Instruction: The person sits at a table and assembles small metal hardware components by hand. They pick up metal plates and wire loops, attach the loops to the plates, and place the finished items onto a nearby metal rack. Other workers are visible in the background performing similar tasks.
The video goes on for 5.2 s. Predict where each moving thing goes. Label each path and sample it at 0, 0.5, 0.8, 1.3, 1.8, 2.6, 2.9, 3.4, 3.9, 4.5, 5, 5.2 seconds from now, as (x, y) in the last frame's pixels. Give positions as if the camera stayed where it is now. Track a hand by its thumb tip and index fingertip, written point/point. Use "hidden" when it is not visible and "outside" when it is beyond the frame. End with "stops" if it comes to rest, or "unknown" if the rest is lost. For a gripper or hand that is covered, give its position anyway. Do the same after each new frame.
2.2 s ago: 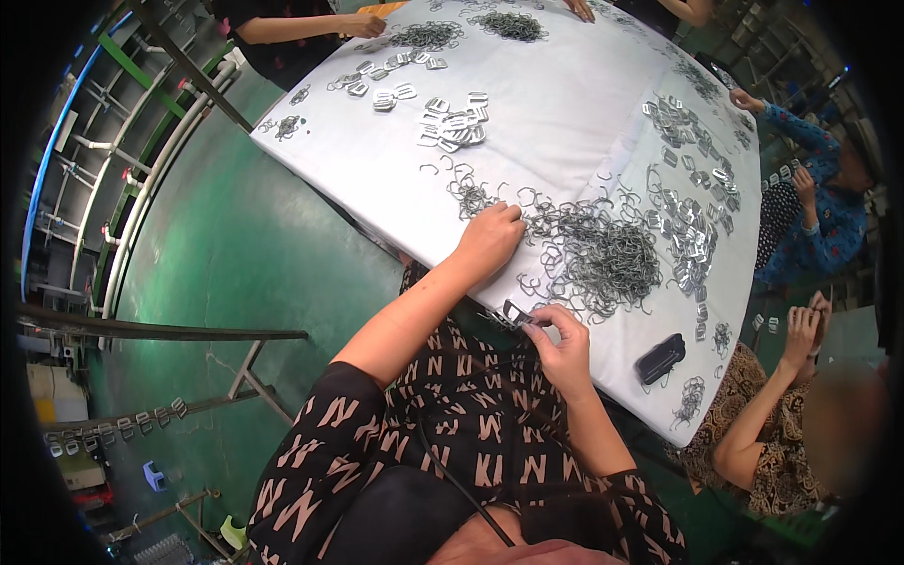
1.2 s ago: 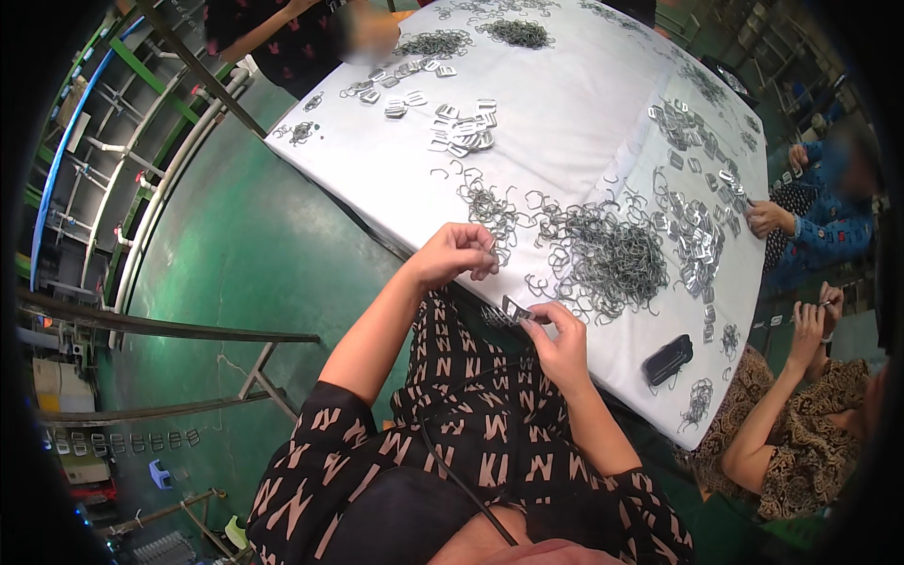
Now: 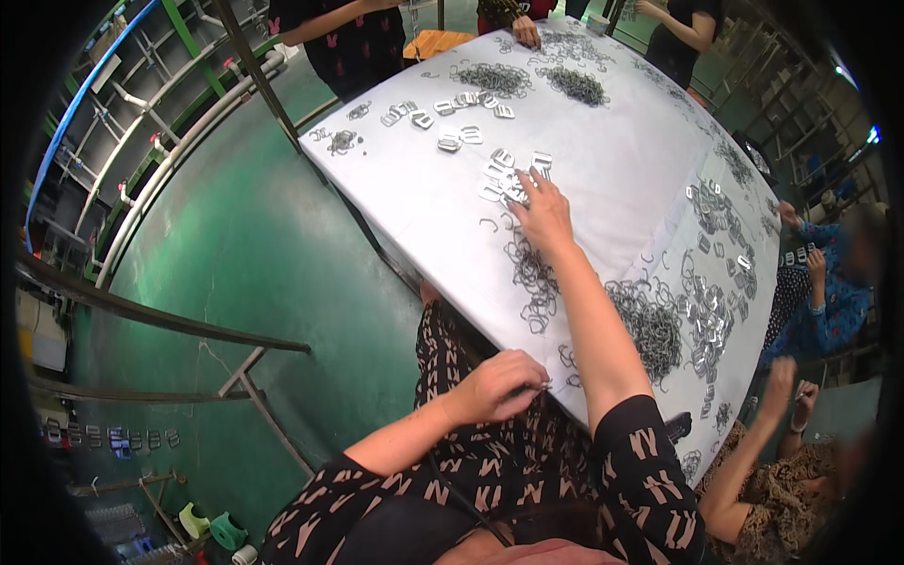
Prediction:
chain of linked metal buckles: (525, 390) (527, 390) (536, 396) (541, 387) (549, 385) (553, 396) (557, 403) (552, 401) (558, 407) (558, 402) (534, 399) (526, 406)
silver slotted buckle plate: hidden hidden (587, 257) (589, 317) (572, 367) (560, 391) (558, 393) (555, 397) (561, 402) (559, 392) hidden hidden
silver slotted buckle plate: hidden hidden hidden (567, 290) (567, 290) (567, 290) (577, 282) (523, 283) (462, 283) stops
silver slotted buckle plate: hidden hidden (570, 264) (588, 295) (588, 295) (588, 295) (587, 290) (521, 277) (457, 265) stops
silver slotted buckle plate: hidden hidden hidden (591, 286) (591, 286) (591, 286) (590, 283) (481, 257) stops
curved wire hook: hidden hidden hidden hidden hidden hidden hidden hidden (591, 302) (558, 384) (554, 396) (546, 402)
left hand: (530, 390)/(536, 384) (536, 390)/(540, 385) (544, 397)/(548, 392) (551, 386)/(555, 380) (552, 389)/(556, 381) (552, 297)/(555, 265) (572, 289)/(577, 262) (481, 257)/(474, 235) (575, 314)/(574, 312) (555, 390)/(552, 381) (540, 404)/(542, 399) (528, 407)/(532, 405)
right hand: (513, 204)/(522, 177) (545, 247)/(541, 233) (585, 257)/(588, 242) (592, 319)/(587, 311) (576, 378)/(574, 374) (565, 403)/(570, 396) (563, 405)/(569, 398) (560, 409)/(565, 401) (564, 410)/(570, 402) (561, 401)/(567, 396) (559, 397)/(560, 388) (530, 333)/(530, 309)

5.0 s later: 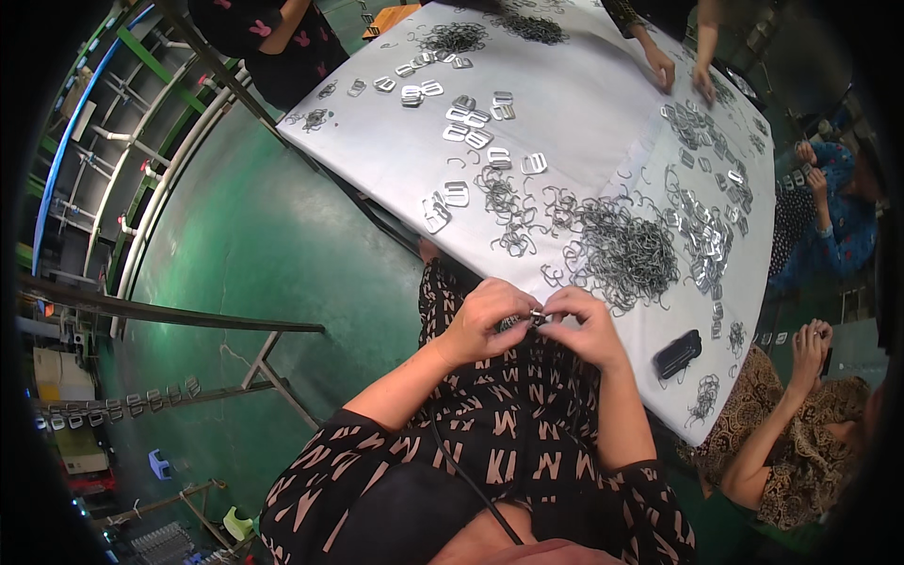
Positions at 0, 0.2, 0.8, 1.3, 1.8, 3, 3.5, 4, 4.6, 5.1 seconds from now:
chain of linked metal buckles: (520, 321) (511, 328) (493, 314) (509, 314) (520, 319) (520, 318) (516, 308) (501, 322) (486, 322) (517, 320)
silver slotted buckle plate: (435, 219) (435, 219) (488, 227) (519, 289) (531, 301) (532, 299) (527, 305) hidden hidden hidden
silver slotted buckle plate: (436, 208) (436, 208) (436, 208) (436, 208) (436, 208) (436, 208) (436, 208) (436, 208) (467, 229) (504, 256)
curved wire hook: (538, 314) (531, 321) (513, 303) hidden hidden hidden hidden hidden hidden hidden
left hand: (525, 324)/(525, 316) (515, 329)/(516, 324) (502, 314)/(500, 308) (516, 319)/(513, 310) (513, 313)/(513, 302) (524, 307)/(515, 298) (513, 306)/(510, 298) (506, 329)/(510, 314) (496, 326)/(494, 318) (505, 316)/(501, 310)
right hand: (547, 318)/(547, 308) (508, 256)/(504, 232) (496, 223)/(498, 232) (527, 307)/(529, 296) (537, 308)/(540, 307) (534, 307)/(538, 303) (523, 316)/(526, 304) (436, 228)/(438, 193) (428, 212)/(423, 206) (510, 258)/(509, 242)

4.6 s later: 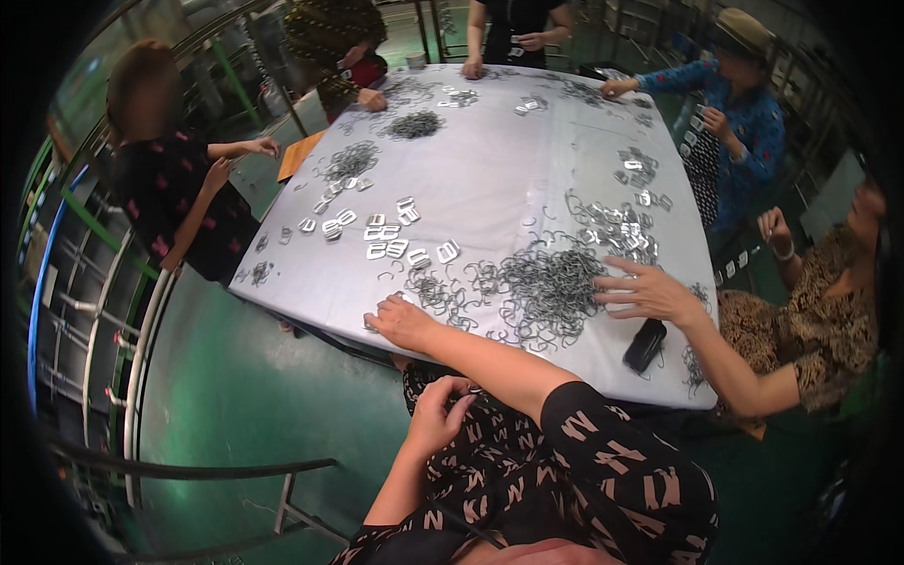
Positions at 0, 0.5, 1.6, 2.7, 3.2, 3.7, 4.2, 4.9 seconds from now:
chain of linked metal buckles: (459, 397) (484, 385) (503, 404) (503, 395) (502, 378) (490, 379) (468, 393) (468, 383)
silver slotted buckle plate: (415, 328) (454, 338) (499, 381) (505, 378) (498, 367) (490, 368) hidden hidden
silver slotted buckle plate: (401, 301) (401, 301) (401, 301) (401, 301) (401, 301) (401, 301) (434, 320) (492, 354)
curved wire hook: hidden hidden hidden (484, 286) (473, 326) (489, 368) (476, 389) hidden
left hand: (469, 398)/(464, 391) (473, 386)/(467, 383) (495, 394)/(489, 394) (471, 301)/(470, 302) (467, 330)/(464, 331) (483, 375)/(485, 366) (464, 394)/(464, 388) (471, 384)/(466, 374)
right hand: (383, 325)/(377, 321) (458, 338)/(453, 325) (509, 384)/(505, 372) (521, 383)/(518, 375) (513, 370)/(515, 348) (501, 373)/(502, 350) (405, 310)/(395, 300) (492, 363)/(478, 334)

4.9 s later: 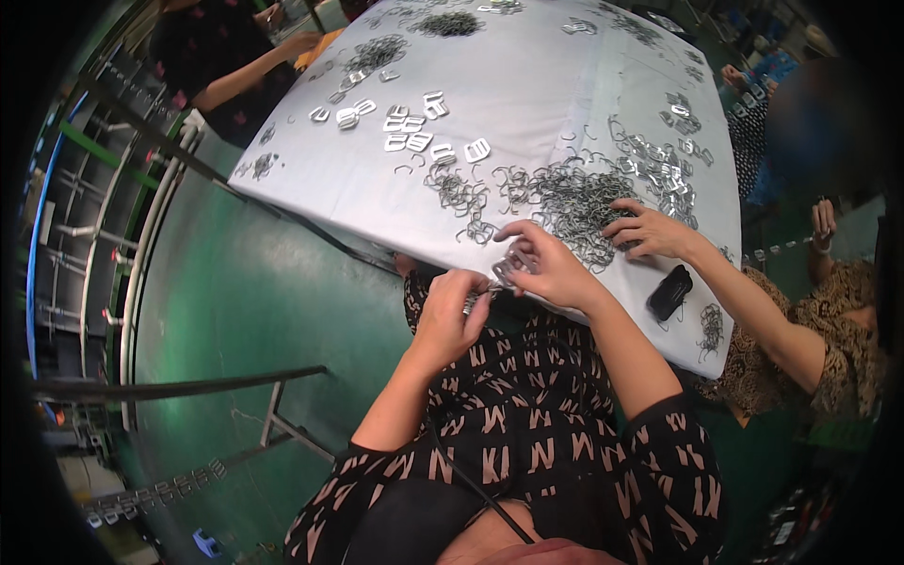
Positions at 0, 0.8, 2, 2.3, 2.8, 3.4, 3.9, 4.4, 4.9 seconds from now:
chain of linked metal buckles: (480, 298) (504, 310) (521, 303) (513, 303) (521, 298) (512, 310) (495, 304) (497, 302) (536, 302)
silver slotted buckle plate: (510, 268) (510, 282) (527, 281) (522, 282) (529, 280) hidden hidden hidden hidden
silver slotted buckle plate: (477, 150) (477, 150) (477, 150) (477, 150) (477, 150) (477, 150) (477, 150) (485, 170) (536, 281)
curved wire hook: hidden hidden (516, 190) (497, 206) (523, 273) hidden hidden hidden hidden
left hand: (484, 299)/(480, 287) (502, 306)/(495, 301) (513, 199)/(509, 199) (500, 199)/(495, 203) (516, 284)/(514, 274) (505, 302)/(514, 293) (496, 306)/(498, 294) (496, 303)/(502, 290) (533, 305)/(530, 297)
right hand: (509, 278)/(497, 244) (522, 290)/(524, 260) (538, 297)/(547, 271) (531, 295)/(541, 269) (531, 289)/(543, 265) (503, 170)/(488, 154) (483, 170)/(486, 161) (488, 170)/(489, 169) (550, 291)/(550, 284)

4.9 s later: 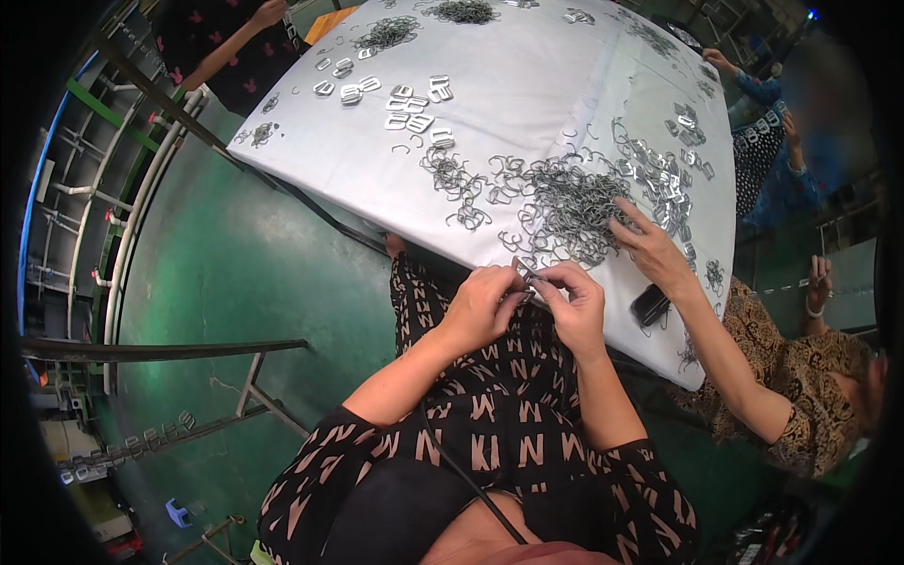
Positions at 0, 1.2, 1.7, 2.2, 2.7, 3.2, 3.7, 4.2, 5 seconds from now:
chain of linked metal buckles: (521, 294) (514, 301) (517, 294) (507, 303) (498, 292) (515, 301) (505, 300) (519, 292) (497, 299)
silver slotted buckle plate: (524, 273) (532, 284) (528, 281) (515, 283) (509, 284) (519, 289) (515, 282) (506, 280) (506, 279)
curved wire hook: hidden hidden hidden hidden hidden hidden (495, 267) (512, 279) (507, 269)
left hand: (518, 297)/(516, 288) (463, 191)/(457, 186) (471, 179)/(469, 182) (467, 177)/(461, 177) (484, 186)/(480, 182) (472, 184)/(469, 181) (495, 274)/(494, 259) (507, 291)/(500, 282) (495, 265)/(492, 261)
right hand: (537, 284)/(537, 278) (542, 292)/(544, 290) (538, 291)/(538, 287) (525, 290)/(527, 285) (505, 295)/(507, 286) (522, 299)/(526, 292) (526, 291)/(528, 286) (524, 282)/(524, 273) (515, 279)/(515, 274)

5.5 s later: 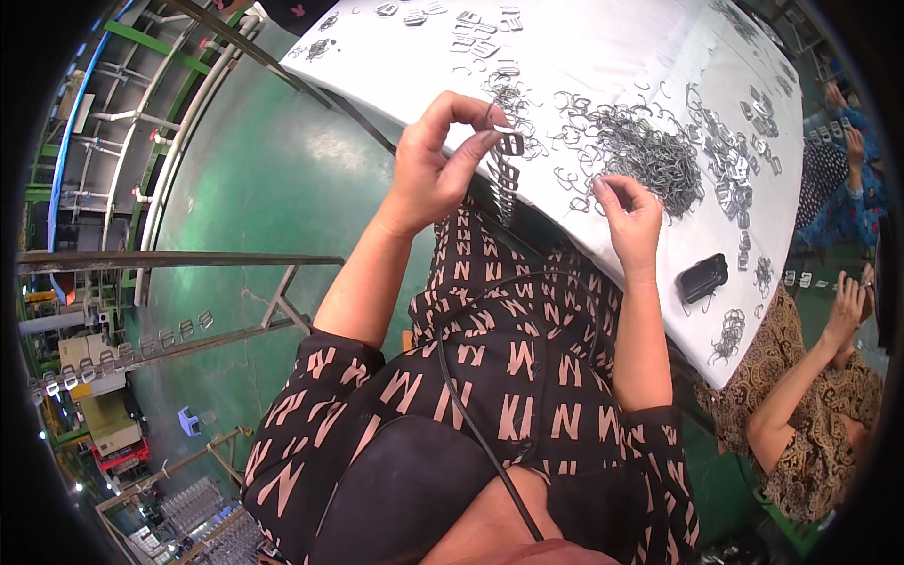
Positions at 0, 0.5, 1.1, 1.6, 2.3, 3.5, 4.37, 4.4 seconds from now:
chain of linked metal buckles: (506, 172) (477, 167) (492, 185) (512, 164) (545, 188) (559, 213) (556, 221) (557, 221)
silver slotted buckle plate: (510, 141) (487, 125) (501, 170) hidden hidden hidden hidden hidden
silver slotted buckle plate: hidden hidden (506, 57) (508, 111) (557, 144) (570, 184) (572, 199) (573, 199)
curved wire hook: (493, 116) (476, 105) hidden hidden hidden hidden hidden hidden
left hand: (491, 134)/(492, 122) (469, 125)/(465, 115) (488, 174)/(483, 167) (511, 166)/(506, 157) (499, 98)/(492, 99) (520, 90)/(524, 87) (532, 140)/(529, 138) (532, 140)/(530, 137)
right hand: (595, 184)/(598, 185) (567, 141)/(572, 137) (517, 69)/(518, 70) (534, 145)/(533, 139) (570, 174)/(576, 170) (574, 215)/(580, 206) (571, 233)/(576, 224) (570, 233)/(576, 224)

